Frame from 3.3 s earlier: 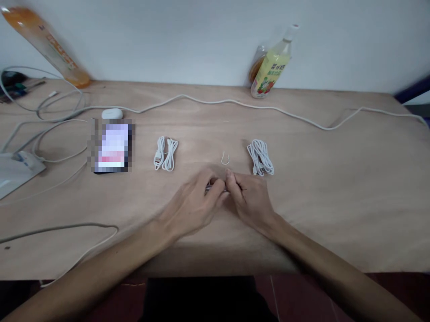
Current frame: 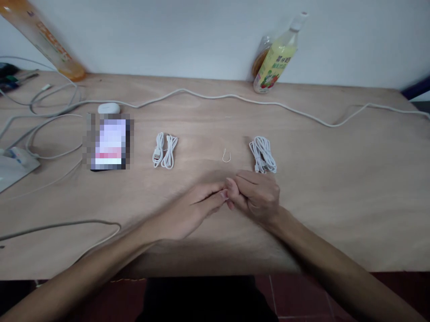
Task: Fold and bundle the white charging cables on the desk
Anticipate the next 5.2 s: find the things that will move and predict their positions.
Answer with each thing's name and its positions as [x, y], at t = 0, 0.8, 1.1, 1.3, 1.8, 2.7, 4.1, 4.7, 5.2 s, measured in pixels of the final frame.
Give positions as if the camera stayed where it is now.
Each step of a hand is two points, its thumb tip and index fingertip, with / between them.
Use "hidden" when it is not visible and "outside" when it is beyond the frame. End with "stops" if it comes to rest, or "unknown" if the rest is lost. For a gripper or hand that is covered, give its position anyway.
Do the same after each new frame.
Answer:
folded white charging cable: [224, 194] [226, 198] [225, 194] [226, 193] [227, 194] [226, 194] [200, 156] [210, 165] [214, 168]
white twist tie: [226, 157] [226, 157] [226, 157] [226, 157] [226, 157] [226, 157] [220, 164] [219, 169] [217, 170]
right hand: [226, 177]/[235, 201] [226, 176]/[232, 197] [224, 173]/[230, 197] [225, 173]/[232, 199] [225, 173]/[234, 197] [225, 173]/[231, 193] [226, 162]/[224, 167] [223, 167]/[224, 172] [223, 167]/[221, 172]

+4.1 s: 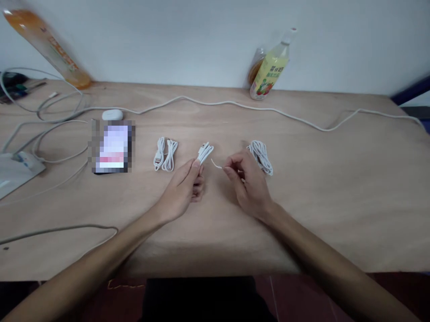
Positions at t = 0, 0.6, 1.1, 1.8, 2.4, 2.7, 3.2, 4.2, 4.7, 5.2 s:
folded white charging cable: [200, 160] [210, 168] [213, 171] [214, 172] [215, 172] [212, 172] [213, 173] [216, 174] stops
white twist tie: [219, 167] [218, 172] [216, 173] [213, 172] [215, 175] hidden hidden [216, 180] stops
left hand: [210, 157]/[200, 176] [216, 165]/[207, 183] [220, 169]/[210, 187] [224, 172]/[210, 188] [224, 170]/[208, 190] [221, 165]/[200, 191] [221, 168]/[202, 192] [216, 171]/[212, 194] [219, 173]/[210, 194] [216, 173]/[215, 194]
right hand: [225, 165]/[223, 170] [222, 170]/[223, 175] [222, 170]/[220, 175] [222, 171]/[219, 176] [219, 175]/[221, 180] [226, 171]/[222, 161] [219, 173]/[219, 179] [216, 172]/[220, 177] [213, 177]/[220, 187] [213, 178]/[222, 189]

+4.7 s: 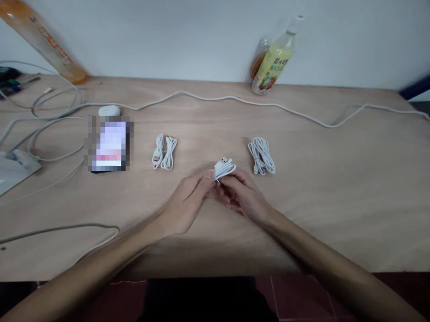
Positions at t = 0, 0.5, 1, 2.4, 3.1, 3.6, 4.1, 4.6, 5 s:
folded white charging cable: [218, 174] [218, 174] [218, 172] [218, 181] [225, 183] [218, 174] [217, 180] [216, 185] [225, 178]
left hand: [219, 171]/[211, 193] [217, 172]/[215, 193] [222, 169]/[211, 192] [218, 171]/[219, 161] [227, 193]/[231, 173] [225, 175]/[219, 176] [230, 171]/[219, 180] [222, 171]/[223, 156] [219, 184]/[227, 170]
right hand: [213, 176]/[220, 186] [214, 177]/[223, 188] [216, 170]/[217, 181] [220, 179]/[223, 191] [219, 170]/[222, 188] [219, 171]/[228, 189] [220, 175]/[227, 194] [220, 178]/[222, 195] [223, 165]/[232, 184]

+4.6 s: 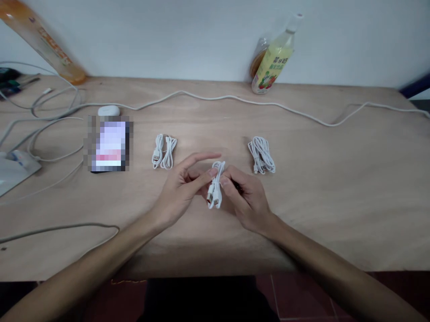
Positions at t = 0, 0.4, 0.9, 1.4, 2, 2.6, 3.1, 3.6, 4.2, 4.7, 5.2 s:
folded white charging cable: [216, 184] [224, 178] [221, 175] [221, 181] [218, 179] [216, 178] [216, 181] [214, 180] [220, 168] [216, 171] [217, 170]
left hand: [222, 170]/[222, 156] [218, 183]/[227, 170] [223, 181]/[223, 176] [231, 175]/[227, 183] [227, 172]/[226, 176] [225, 169]/[225, 177] [225, 172]/[223, 169] [221, 167]/[225, 164] [224, 174]/[224, 171] [228, 175]/[223, 176] [225, 172]/[224, 172]
right hand: [219, 177]/[222, 195] [222, 164]/[231, 183] [222, 171]/[229, 189] [224, 174]/[230, 192] [225, 172]/[227, 188] [220, 174]/[219, 183] [224, 179]/[215, 186] [223, 177]/[216, 182] [221, 165]/[229, 179] [220, 168]/[225, 181] [223, 165]/[226, 181]

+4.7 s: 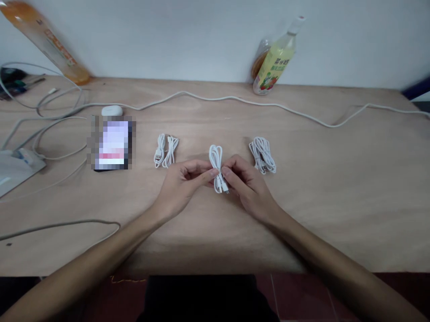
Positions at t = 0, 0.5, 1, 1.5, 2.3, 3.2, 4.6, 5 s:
white twist tie: [220, 170] [222, 169] [224, 169] [222, 170] [224, 172] [209, 172] hidden hidden
left hand: [229, 174]/[224, 176] [226, 172]/[225, 171] [219, 166]/[223, 159] [215, 170]/[219, 163] [226, 170]/[223, 168] [212, 162]/[216, 157] [224, 171]/[223, 169] [224, 173]/[220, 164]
right hand: [221, 168]/[226, 180] [225, 164]/[228, 180] [232, 161]/[229, 168] [219, 179]/[211, 171] [212, 181]/[224, 185] [213, 175]/[211, 185] [214, 177]/[221, 182] [217, 172]/[219, 183]

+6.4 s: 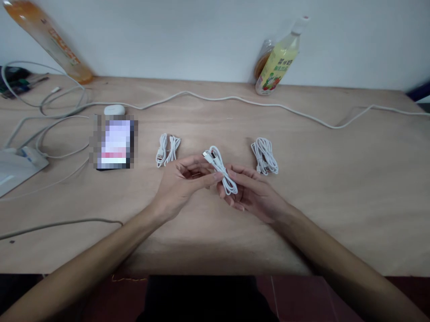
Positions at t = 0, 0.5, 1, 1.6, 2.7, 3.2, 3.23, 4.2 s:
left hand: [230, 177]/[222, 172] [230, 174]/[224, 170] [227, 178]/[221, 164] [227, 172]/[219, 170] [214, 154]/[218, 168] [219, 162]/[215, 158] stops
right hand: [225, 170]/[222, 184] [224, 172]/[222, 183] [222, 172]/[221, 178] [219, 177]/[217, 174] [217, 179]/[213, 179] [213, 185]/[212, 183] stops

